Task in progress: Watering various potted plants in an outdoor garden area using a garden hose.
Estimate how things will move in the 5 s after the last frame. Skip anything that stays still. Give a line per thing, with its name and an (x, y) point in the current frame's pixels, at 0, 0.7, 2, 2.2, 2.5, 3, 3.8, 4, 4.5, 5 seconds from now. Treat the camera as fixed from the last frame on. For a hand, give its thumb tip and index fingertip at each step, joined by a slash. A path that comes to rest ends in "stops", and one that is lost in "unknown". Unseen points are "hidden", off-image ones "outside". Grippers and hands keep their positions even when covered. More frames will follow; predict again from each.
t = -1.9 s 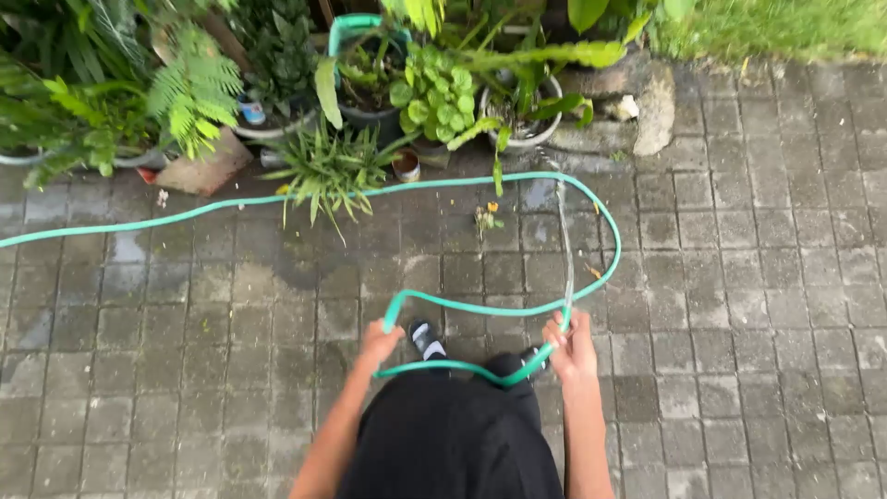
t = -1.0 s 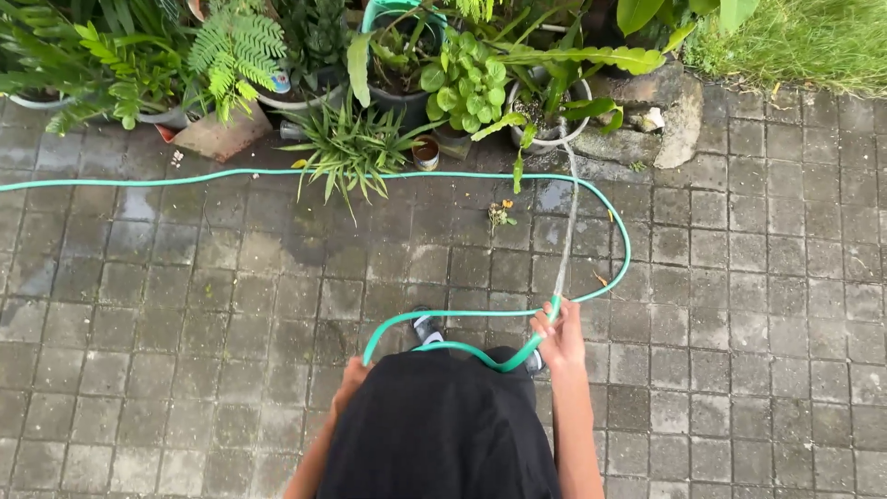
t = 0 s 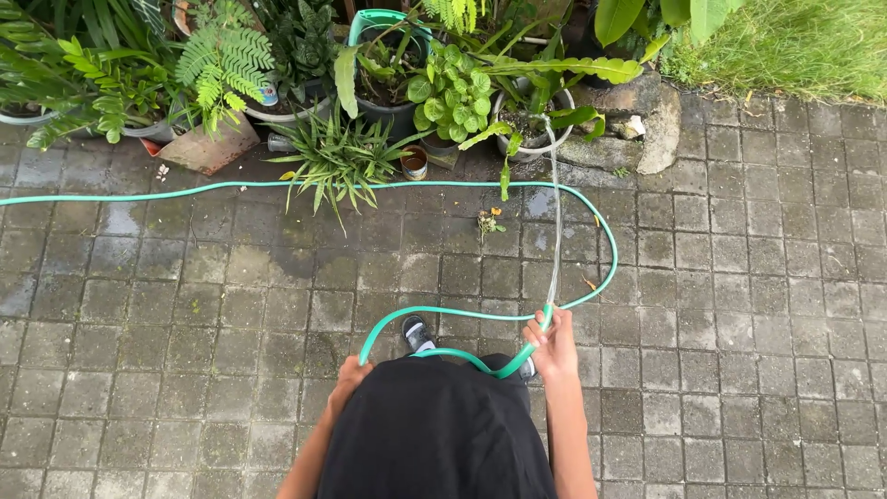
green garden hose: (471, 315) (474, 311) (474, 304) (476, 305) (473, 301) (491, 301) (499, 323) (502, 330) (522, 336) (514, 322)
left hand: (373, 363)/(370, 364) (379, 360)/(376, 360) (384, 346)/(377, 349) (380, 344)/(376, 347) (375, 344)/(371, 348) (392, 352)/(385, 362) (414, 364)/(402, 365) (421, 369)/(415, 366) (438, 369)/(441, 374) (424, 380)/(428, 388)
right hand: (551, 307)/(548, 313) (550, 312)/(544, 317) (549, 306)/(543, 312) (552, 303)/(545, 310) (551, 291)/(550, 301) (564, 287)/(560, 293) (595, 310)/(593, 315) (604, 328)/(600, 332) (606, 343)/(606, 355) (599, 342)/(607, 353)

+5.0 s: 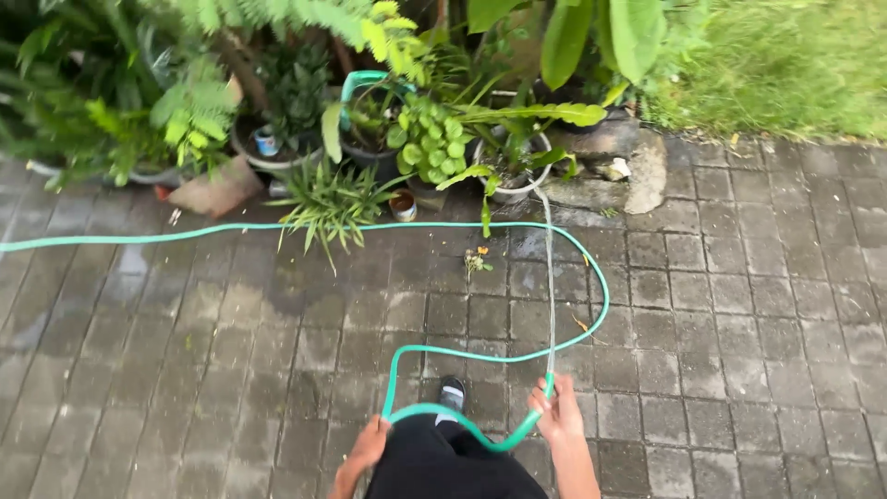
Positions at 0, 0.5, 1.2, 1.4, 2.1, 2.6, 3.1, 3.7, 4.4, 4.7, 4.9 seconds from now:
green garden hose: (471, 356) (461, 359) (464, 354) (461, 357) (464, 369) (441, 365) (412, 360) (393, 361) (408, 366) (434, 358) (445, 355)
left hand: (385, 418)/(389, 427) (357, 414)/(370, 420) (375, 406)/(381, 416) (370, 408)/(376, 417) (381, 403)/(382, 411) (347, 406)/(347, 412) (304, 401)/(316, 412) (305, 387)/(313, 395) (329, 396)/(329, 395) (351, 380)/(353, 381) (369, 369)/(368, 369)
right hand: (548, 375)/(555, 387) (531, 355)/(533, 364) (546, 343)/(546, 354) (544, 348)/(540, 362) (541, 367)/(540, 382) (503, 398)/(501, 410) (448, 383)/(444, 396) (432, 361)/(430, 369) (462, 355)/(458, 367) (516, 332)/(513, 339) (537, 325)/(542, 336)

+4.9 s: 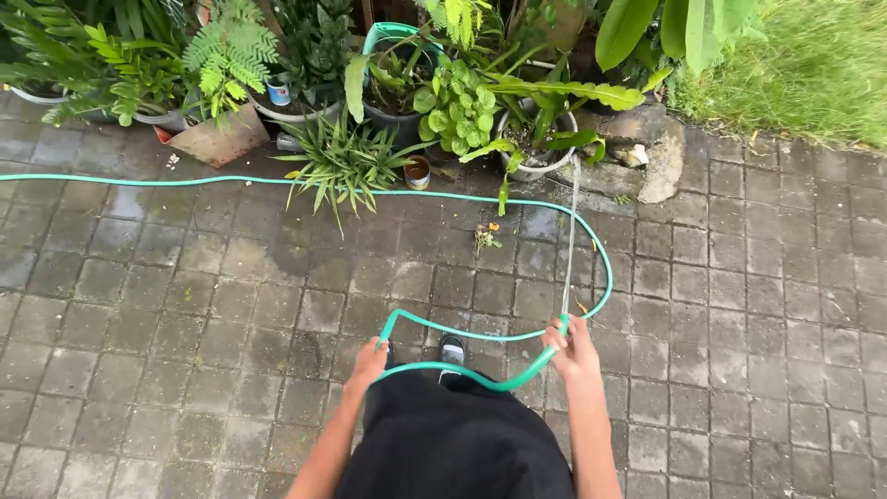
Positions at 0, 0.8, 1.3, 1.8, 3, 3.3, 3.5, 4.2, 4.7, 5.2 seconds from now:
green garden hose: (464, 334) (493, 331) (503, 337) (508, 339) (539, 357) (529, 370) (524, 372) (499, 288) (443, 270) (431, 272)
left hand: (383, 341)/(380, 339) (410, 343)/(405, 339) (428, 364)/(423, 346) (450, 352)/(448, 321) (685, 388)/(666, 344) outside/(754, 448) (784, 409)/(695, 380) (450, 296)/(451, 269) (378, 279)/(374, 283) (340, 296)/(338, 304)
right hand: (566, 315)/(570, 327) (573, 337)/(569, 340) (574, 329)/(571, 333) (590, 325)/(584, 332) (661, 317)/(666, 329) (650, 317)/(655, 325) (642, 316)/(648, 325) (571, 289)/(570, 293) (527, 246)/(519, 255) (524, 266)/(515, 276)

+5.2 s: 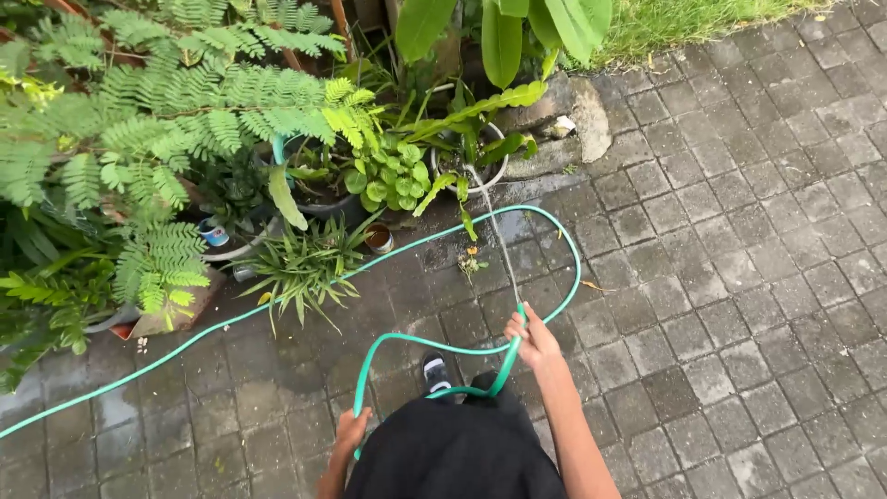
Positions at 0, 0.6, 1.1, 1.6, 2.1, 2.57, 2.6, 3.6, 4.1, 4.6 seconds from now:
left hand: (371, 409)/(373, 417) (374, 397)/(375, 404) (366, 404)/(368, 411) (364, 400)/(364, 409) (366, 394)/(368, 406) (372, 402)/(361, 415) (371, 403)/(360, 415) (379, 414)/(372, 424) (369, 395)/(362, 400) (393, 400)/(383, 411)
right hand: (525, 304)/(523, 320) (535, 312)/(532, 326) (537, 320)/(535, 334) (535, 318)/(530, 332) (527, 310)/(522, 324) (528, 303)/(525, 316) (528, 302)/(524, 315) (534, 300)/(531, 312) (543, 305)/(538, 320) (551, 323)/(547, 335)

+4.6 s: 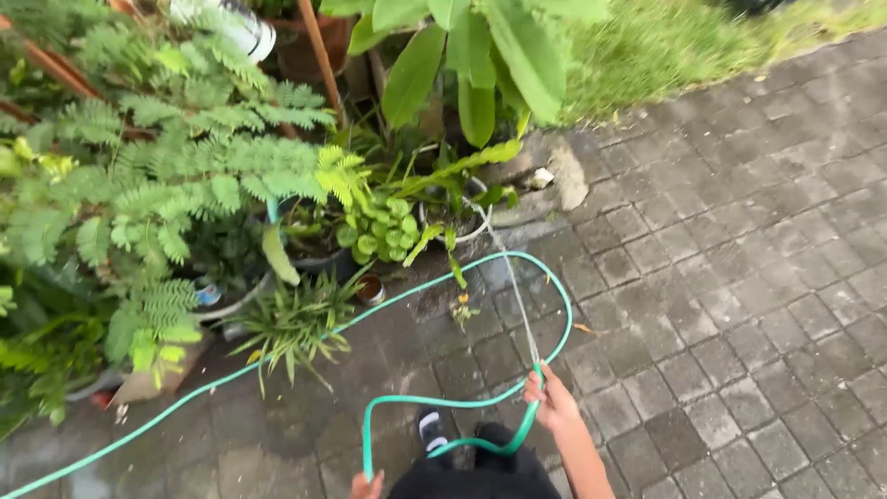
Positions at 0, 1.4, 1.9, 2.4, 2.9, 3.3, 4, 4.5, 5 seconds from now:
green garden hose: (443, 403) (502, 422) (510, 426) (508, 427) (508, 424) (497, 424) (477, 454) (476, 491) (484, 495)
left hand: (387, 459)/(376, 472) (441, 489)/outside (452, 486)/outside (447, 490)/outside (448, 497)/outside outside outside outside outside
right hand: (541, 365)/(538, 378) (592, 390)/(590, 394) (599, 386)/(593, 385) (585, 372)/(585, 387) (589, 374)/(590, 383) (595, 383)/(599, 392) (594, 428)/(595, 445) (604, 463)/(604, 480) (611, 463)/(610, 481)

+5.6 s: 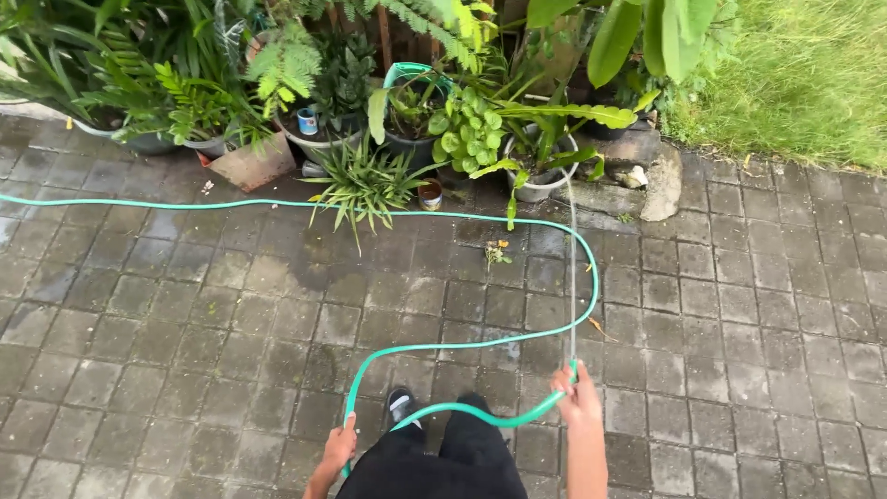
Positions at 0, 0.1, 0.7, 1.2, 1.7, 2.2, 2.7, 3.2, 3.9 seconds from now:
green garden hose: (457, 345) (474, 344) (511, 338) (499, 328) (474, 326) (481, 323) (493, 330) (506, 340) (510, 347)
left hand: (354, 410)/(350, 437) (364, 407)/(366, 435) (445, 380)/(442, 398) (423, 364)/(419, 384) (384, 351)/(383, 373) (398, 342)/(397, 367) (408, 352)/(408, 377) (424, 370)/(426, 395) (439, 365)/(437, 388)
right hand: (580, 363)/(575, 371) (584, 359)/(579, 372) (614, 359)/(611, 366) (608, 354)/(605, 362) (601, 348)/(598, 353) (601, 347)/(599, 352) (613, 349)/(611, 356) (628, 355)/(626, 363) (632, 376)/(628, 383)

